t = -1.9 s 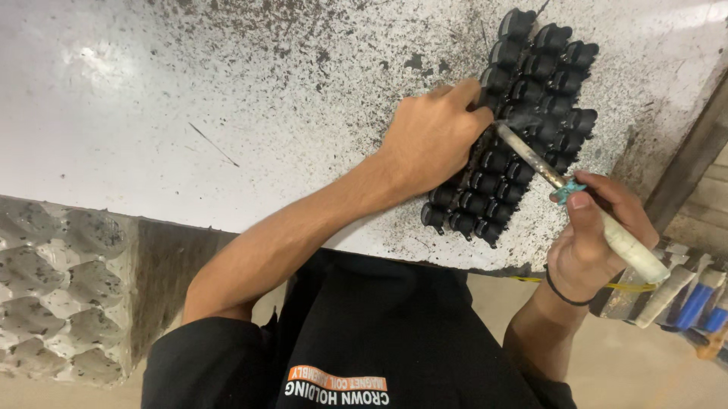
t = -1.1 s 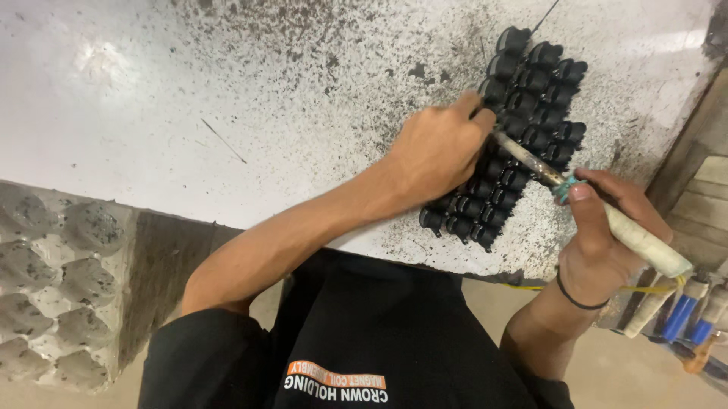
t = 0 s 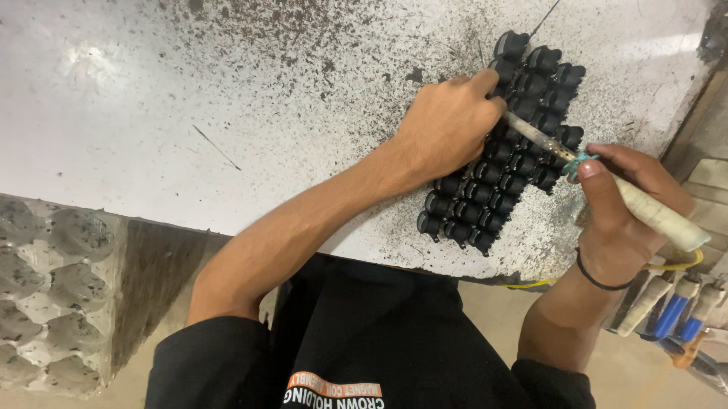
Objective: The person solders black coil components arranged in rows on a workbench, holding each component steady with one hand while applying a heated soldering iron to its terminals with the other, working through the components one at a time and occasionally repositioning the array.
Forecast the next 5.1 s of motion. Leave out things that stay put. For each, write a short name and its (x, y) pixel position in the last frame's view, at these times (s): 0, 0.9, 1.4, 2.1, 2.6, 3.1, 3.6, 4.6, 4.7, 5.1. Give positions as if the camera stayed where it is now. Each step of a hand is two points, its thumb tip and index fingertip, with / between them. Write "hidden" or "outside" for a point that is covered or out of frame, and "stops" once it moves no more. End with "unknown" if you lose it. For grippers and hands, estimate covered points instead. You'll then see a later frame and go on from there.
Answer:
soldering iron with teal collar and yellow cord: (597, 180) (625, 185) (604, 161) (616, 148) (614, 146) (620, 132) (620, 126) (627, 118) (629, 120) (679, 292)
left hand: (471, 122)/(480, 114) (526, 108)/(560, 82) (475, 96)/(489, 88) (490, 98)/(504, 85) (495, 88)/(504, 75) (501, 40)/(519, 27) (495, 70)/(501, 64) (499, 40)/(506, 33) (503, 28)/(502, 31) (508, 8)/(512, 5)
right hand: (586, 163)/(599, 149) (613, 169)/(620, 156) (598, 155)/(605, 142) (604, 132)/(615, 118) (606, 137)/(612, 123) (623, 125)/(631, 105) (608, 122)/(619, 105) (614, 111)/(618, 96) (621, 112)/(624, 99) (666, 276)/(684, 269)

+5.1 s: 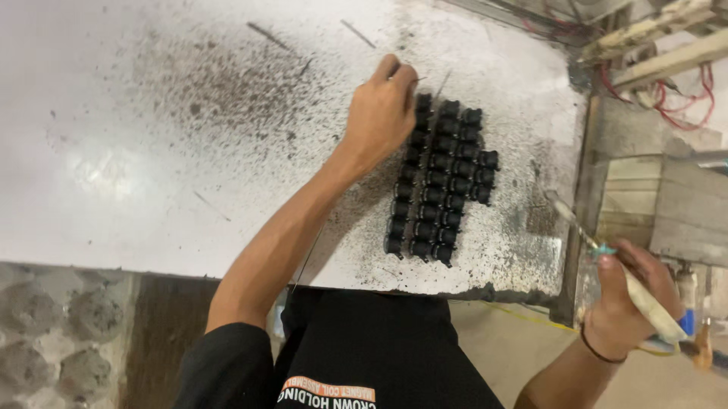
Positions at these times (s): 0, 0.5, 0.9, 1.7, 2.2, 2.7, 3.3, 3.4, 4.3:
soldering iron with teal collar and yellow cord: (617, 267) (603, 345) (600, 298) (601, 292) (601, 292) hidden hidden hidden hidden
soldering iron with white handle and green cord: (624, 286) (624, 286) (624, 286) (521, 303) (490, 288) (446, 315) (445, 314) (446, 313) (455, 311)
thin solder wire: hidden (475, 296) (472, 318) (504, 335) (495, 318) (383, 249) stops
left hand: (412, 84)/(414, 81) (471, 289)/(480, 293) (465, 316)/(473, 316) (495, 329)/(502, 327) (488, 304)/(497, 301) (367, 257)/(382, 244) (374, 259)/(382, 251) stops
right hand: (608, 259)/(622, 250) (608, 350)/(597, 330) (575, 299)/(596, 294) (504, 318)/(521, 312) (460, 302)/(486, 274) (438, 318)/(436, 298) (436, 315)/(434, 296) (438, 314)/(434, 294) (445, 319)/(446, 297)

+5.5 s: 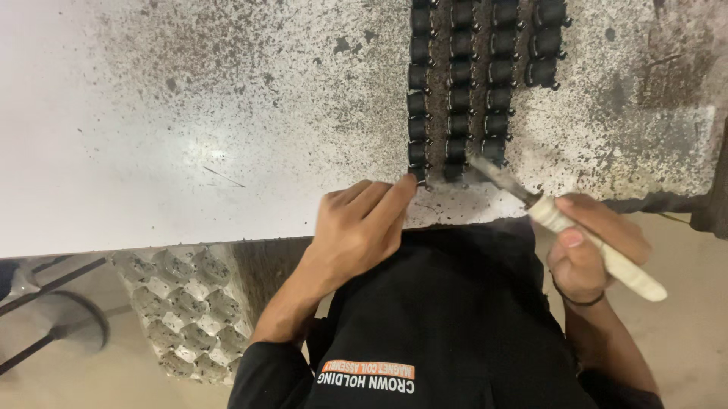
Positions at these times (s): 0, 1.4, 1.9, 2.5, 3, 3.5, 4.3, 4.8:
soldering iron with white handle and green cord: (565, 227) (530, 215) (522, 217) (527, 216) (579, 196) (527, 188) stops
thin solder wire: hidden (430, 151) (432, 153) hidden hidden (430, 128) hidden hidden
left hand: (403, 189)/(411, 175) (414, 168)/(424, 156) (419, 162)/(422, 152) (422, 159)/(422, 153) (403, 171)/(419, 153) (409, 143)/(423, 126) (422, 141)/(425, 131) (422, 136)/(425, 128)
right hand: (565, 234)/(557, 206) (529, 222)/(527, 196) (526, 222)/(524, 195) (528, 218)/(527, 192) (584, 207)/(573, 192) (528, 194)/(529, 167) (528, 196)/(529, 168) (535, 193)/(533, 166)

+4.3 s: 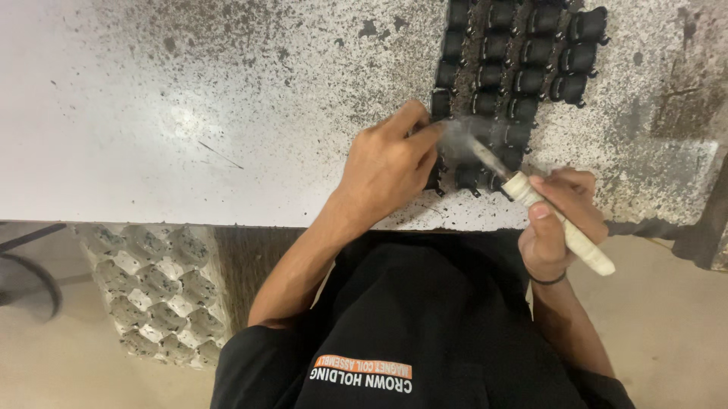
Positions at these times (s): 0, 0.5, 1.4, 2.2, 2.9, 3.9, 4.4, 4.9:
soldering iron with white handle and green cord: (537, 204) (533, 202) (539, 179) (533, 178) (541, 173) (540, 175) (545, 154) (542, 155)
left hand: (434, 141)/(439, 131) (436, 136)/(439, 129) (408, 112)/(440, 85) (431, 109)/(439, 106) (435, 112)/(446, 101) (443, 102)/(443, 96) (429, 61)/(460, 32) (440, 80)/(447, 77)
right hand: (533, 209)/(535, 182) (540, 207)/(540, 180) (542, 186)/(542, 161) (536, 182)/(536, 158) (543, 184)/(543, 161) (551, 181)/(548, 159) (554, 159)/(553, 136) (547, 161)/(551, 138)

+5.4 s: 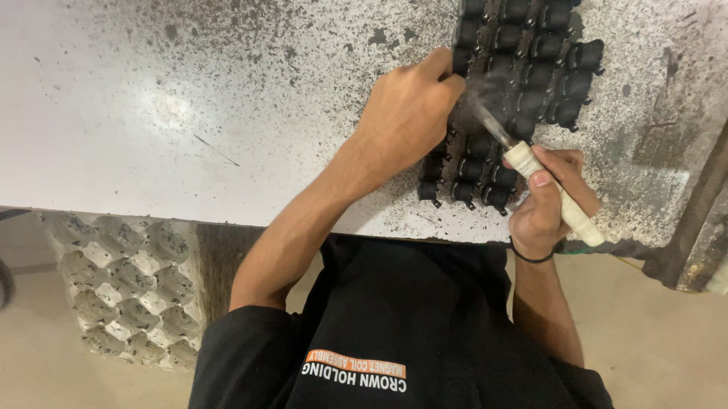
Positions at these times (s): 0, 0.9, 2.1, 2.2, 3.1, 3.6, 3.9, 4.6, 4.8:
soldering iron with white handle and green cord: (535, 170) (533, 172) (542, 145) (541, 145) (549, 143) (542, 144) (541, 143) (593, 106) (573, 110)
thin solder wire: hidden hidden (470, 60) (474, 55) hidden hidden hidden hidden (489, 16)
left hand: (442, 96)/(446, 92) (440, 94)/(454, 84) (439, 71)/(458, 58) (445, 68)/(463, 58) (450, 64)/(460, 65) (452, 66)/(459, 64) (452, 66)/(460, 60) outside (458, 13)/outside
right hand: (537, 174)/(538, 153) (542, 176)/(550, 158) (549, 149)/(547, 126) (547, 148)/(545, 126) (557, 147)/(555, 125) (556, 148)/(553, 127) (551, 148)/(553, 127) (603, 104)/(600, 82) (583, 115)/(596, 100)

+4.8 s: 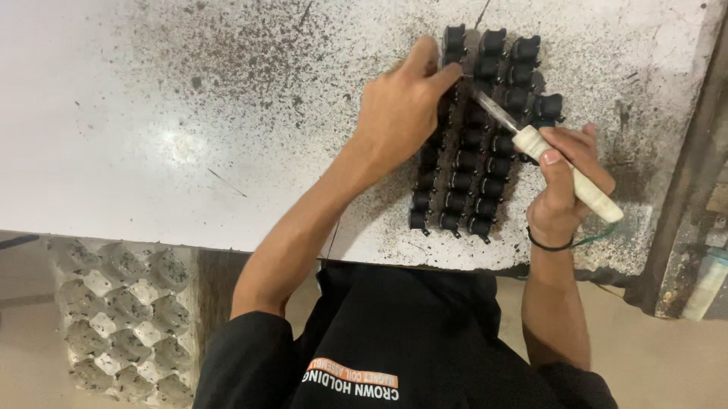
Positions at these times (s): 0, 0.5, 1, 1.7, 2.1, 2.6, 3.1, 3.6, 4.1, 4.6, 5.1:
soldering iron with white handle and green cord: (544, 153) (533, 153) (531, 156) (536, 156) (529, 157) (564, 116) (547, 122) (550, 122) (553, 122) (543, 123) (593, 108)
thin solder wire: (466, 76) (464, 83) (463, 88) (463, 85) (464, 83) (465, 73) (465, 62) (466, 62) (466, 62) (467, 56) hidden
left hand: (441, 73)/(466, 55) (439, 88)/(452, 84) (439, 94)/(444, 89) (437, 93)/(447, 88) (437, 95)/(445, 89) (476, 52)/(519, 27) (438, 71)/(458, 58) (445, 70)/(451, 62) (444, 67)/(454, 64) (454, 57)/(456, 55) (463, 54)/(470, 53)
right hand: (552, 158)/(563, 146) (538, 151)/(534, 131) (536, 154)/(529, 136) (537, 156)/(535, 135) (535, 158)/(534, 137) (572, 117)/(571, 101) (553, 121)/(551, 103) (558, 114)/(567, 99) (559, 120)/(575, 105) (550, 121)/(570, 105) (600, 108)/(612, 88)

